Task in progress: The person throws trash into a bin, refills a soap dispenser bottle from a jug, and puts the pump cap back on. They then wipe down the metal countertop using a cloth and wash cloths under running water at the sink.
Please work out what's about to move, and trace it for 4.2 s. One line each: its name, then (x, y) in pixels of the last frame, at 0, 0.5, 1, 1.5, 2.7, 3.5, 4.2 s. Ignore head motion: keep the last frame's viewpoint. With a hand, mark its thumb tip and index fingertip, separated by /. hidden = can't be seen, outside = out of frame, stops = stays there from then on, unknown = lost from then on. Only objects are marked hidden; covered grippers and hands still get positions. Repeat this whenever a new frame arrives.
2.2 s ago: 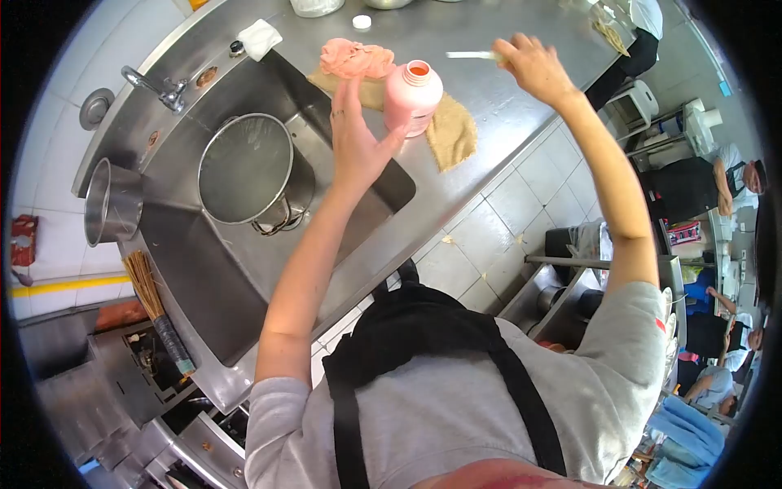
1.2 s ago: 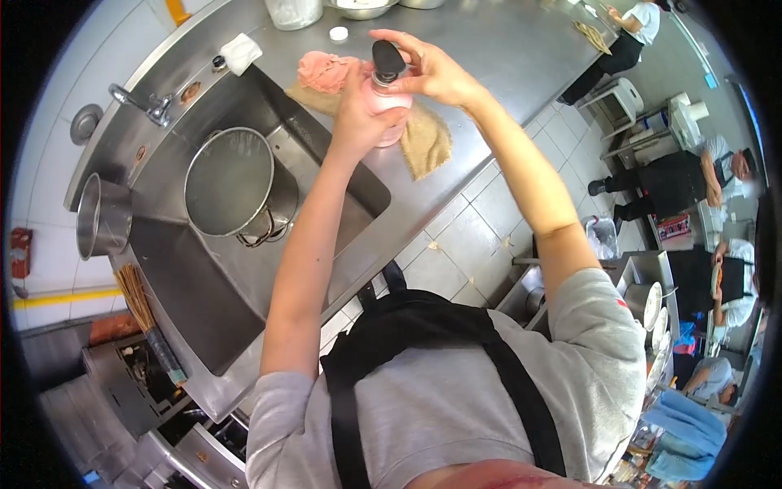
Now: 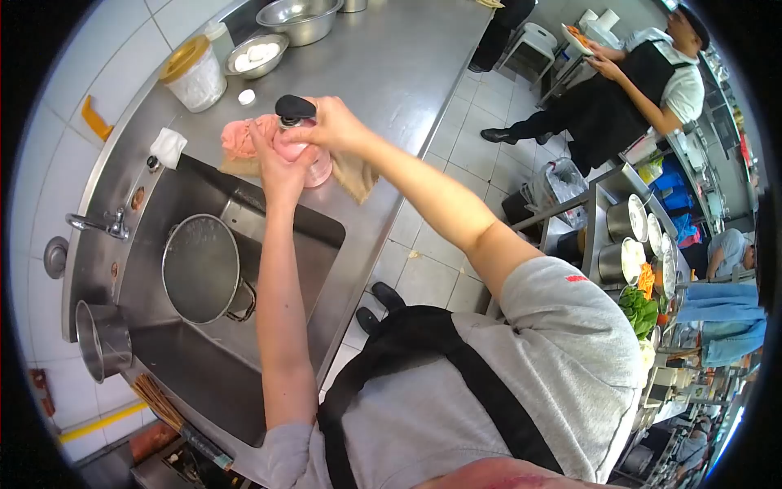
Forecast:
pink soap dispenser bottle: (305, 156) (304, 152) (305, 151) (305, 153) (203, 106) (205, 119) (209, 117)
black pump cap with tube: (293, 111) (282, 109) (269, 123) (272, 122) (194, 73) (176, 90) (182, 97)
pink cloth: (242, 137) (242, 137) (242, 137) (242, 137) (242, 137) (242, 127) (146, 134)
left hand: (319, 145)/(259, 116) (314, 148)/(253, 114) (315, 150)/(251, 120) (316, 151)/(249, 123) (226, 106)/(181, 95) (231, 127)/(225, 125) (123, 139)/(127, 133)
right hand: (289, 136)/(285, 116) (291, 133)/(283, 113) (286, 143)/(274, 116) (283, 144)/(288, 104) (196, 95)/(199, 83) (161, 96)/(179, 94) (171, 97)/(180, 97)

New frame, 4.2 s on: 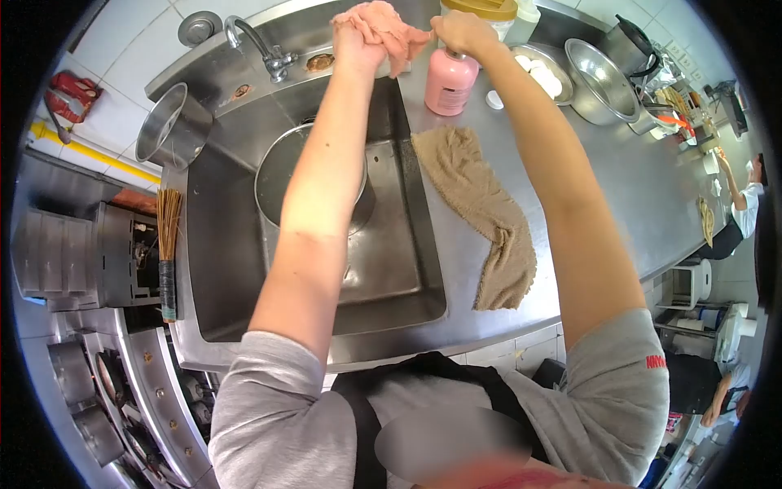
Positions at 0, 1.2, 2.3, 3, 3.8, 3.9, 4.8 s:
pink cloth: (384, 31) (384, 30) (384, 50) (345, 58) (269, 102) (282, 105) (286, 140)
left hand: (356, 8)/(365, 8) (355, 7)/outside (356, 17)/(368, 11) (322, 31)/(324, 30) (270, 78)/(274, 77) (278, 78)/(286, 84) (276, 81)/(287, 86)
right hand: (441, 29)/(448, 36) (436, 22)/(449, 29) (449, 28)/(451, 30) (434, 22)/(439, 23) (261, 69)/(249, 75) (265, 70)/(266, 75) (267, 80)/(271, 80)

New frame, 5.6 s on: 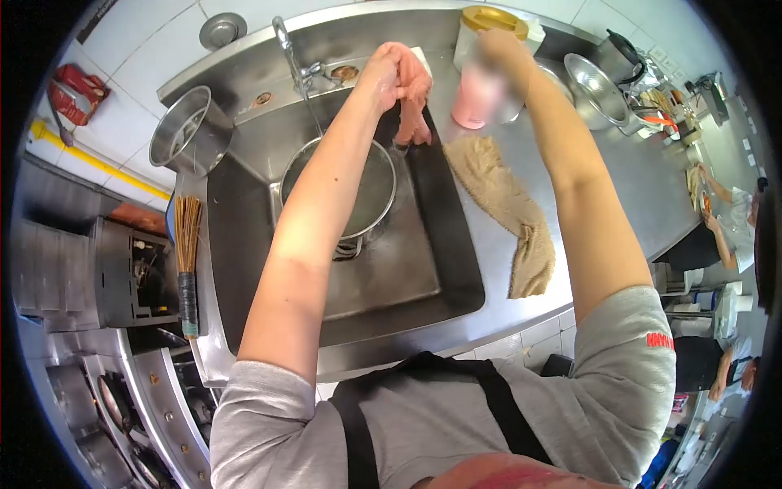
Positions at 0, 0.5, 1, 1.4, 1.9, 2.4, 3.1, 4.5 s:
pink cloth: (411, 86) (385, 85) (321, 93) (312, 139) (322, 134) (312, 139) (306, 136) (310, 125)
left hand: (397, 42)/(407, 46) (373, 36)/(384, 39) (301, 55)/(308, 54) (308, 84)/(313, 84) (305, 97)/(314, 96) (310, 92)/(314, 95) (302, 109)/(311, 110) (290, 100)/(308, 97)
right hand: (478, 29)/(488, 40) (469, 30)/(477, 29) (306, 59)/(303, 54) (309, 83)/(312, 88) (316, 85)/(325, 77) (328, 78)/(326, 75) (297, 73)/(304, 82) (293, 96)/(294, 97)

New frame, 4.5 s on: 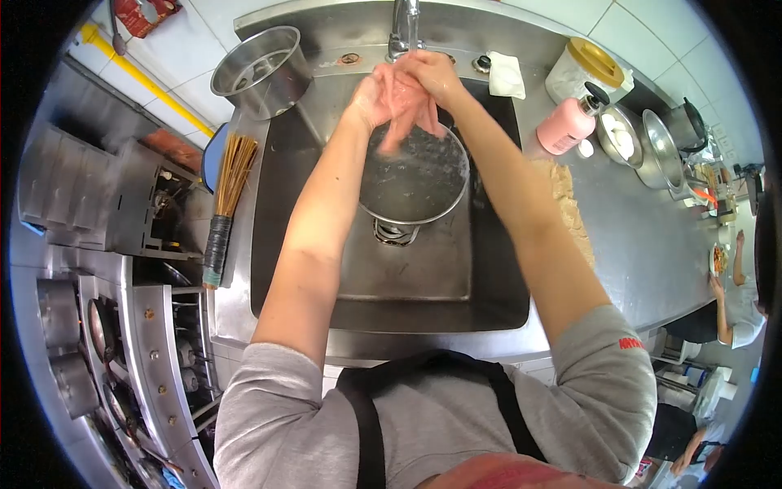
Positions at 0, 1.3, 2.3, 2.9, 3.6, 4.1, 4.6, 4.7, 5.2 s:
pink cloth: (406, 100) (405, 103) (414, 100) (419, 96) (413, 101) (412, 103) (407, 107) (407, 104) (403, 78)
left hand: (391, 69)/(410, 71) (410, 69)/(415, 72) (415, 62)/(417, 60) (413, 44)/(417, 47) (416, 74)/(421, 66) (427, 58)/(429, 56) (406, 73)/(410, 78) (419, 58)/(422, 65) (376, 48)/(407, 64)
right hand: (399, 66)/(397, 67) (405, 65)/(408, 65) (421, 48)/(406, 49) (416, 50)/(404, 58) (395, 46)/(396, 49) (405, 35)/(400, 39) (402, 55)/(400, 65) (409, 45)/(400, 56) (424, 39)/(408, 42)

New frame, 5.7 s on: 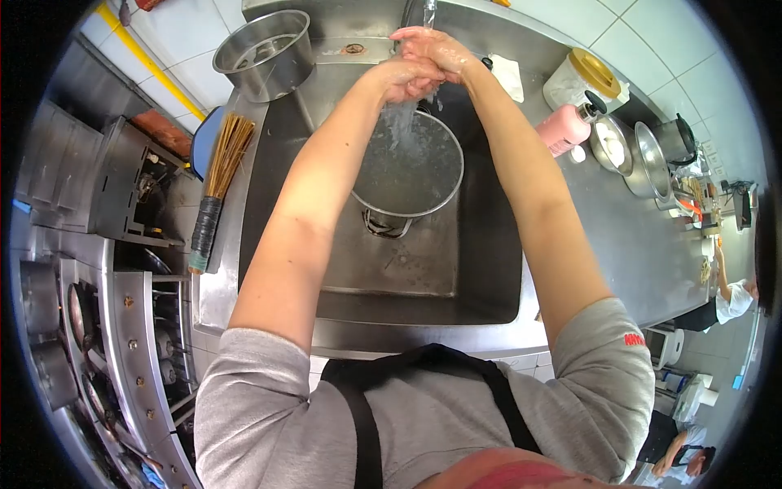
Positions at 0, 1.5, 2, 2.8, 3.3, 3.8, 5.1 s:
pink cloth: (418, 76) (494, 173) (642, 251) stops
tan cloth: (575, 200) (575, 200) (628, 284) (624, 183) (597, 113) (563, 111) (409, 104)
left hand: (443, 67)/(441, 65) (510, 187)/(506, 168) (555, 199)/(560, 198) (550, 102)/(564, 110) (540, 44)/(558, 52) (506, 42)/(525, 46) (418, 52)/(426, 60)
right hand: (404, 39)/(393, 31) (517, 149)/(513, 151) (605, 223)/(604, 216) (593, 112)/(596, 97) (587, 118)/(587, 91) (589, 116)/(586, 88) (426, 66)/(427, 72)

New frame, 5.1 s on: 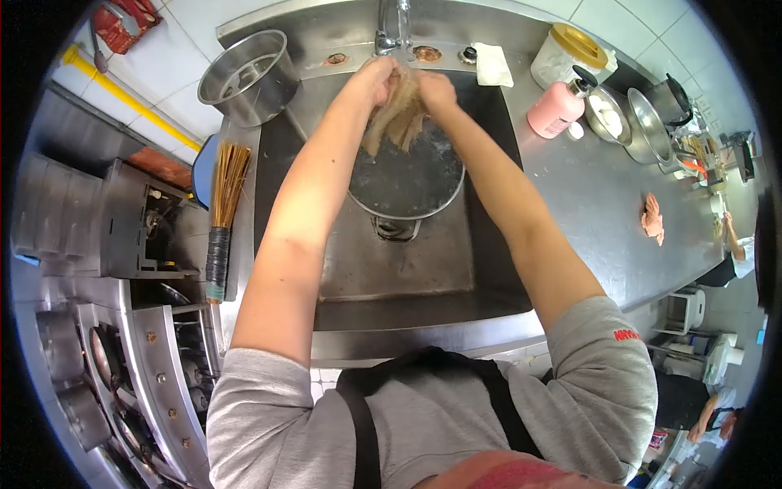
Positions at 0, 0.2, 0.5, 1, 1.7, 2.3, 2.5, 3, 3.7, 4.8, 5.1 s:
tan cloth: (397, 110) (397, 98) (395, 116) (393, 74) (440, 108) (515, 89) (516, 85) (496, 78) (399, 116) (405, 81) (394, 71)
left hand: (399, 53)/(408, 60) (395, 45)/(404, 52) (400, 46)/(407, 59) (380, 46)/(394, 60) (436, 85)/(431, 92) (508, 50)/(506, 35) (512, 51)/(504, 28) (489, 43)/(482, 25) (391, 53)/(400, 61) (393, 26)/(402, 34) (375, 55)/(385, 72)
right hand: (410, 66)/(411, 72) (393, 65)/(394, 56) (402, 59)/(406, 59) (394, 65)/(392, 43) (436, 75)/(429, 81) (582, 88)/(578, 61) (581, 93)/(574, 66) (580, 93)/(572, 64) (406, 53)/(407, 53) (393, 83)/(391, 59) (393, 50)/(397, 40)

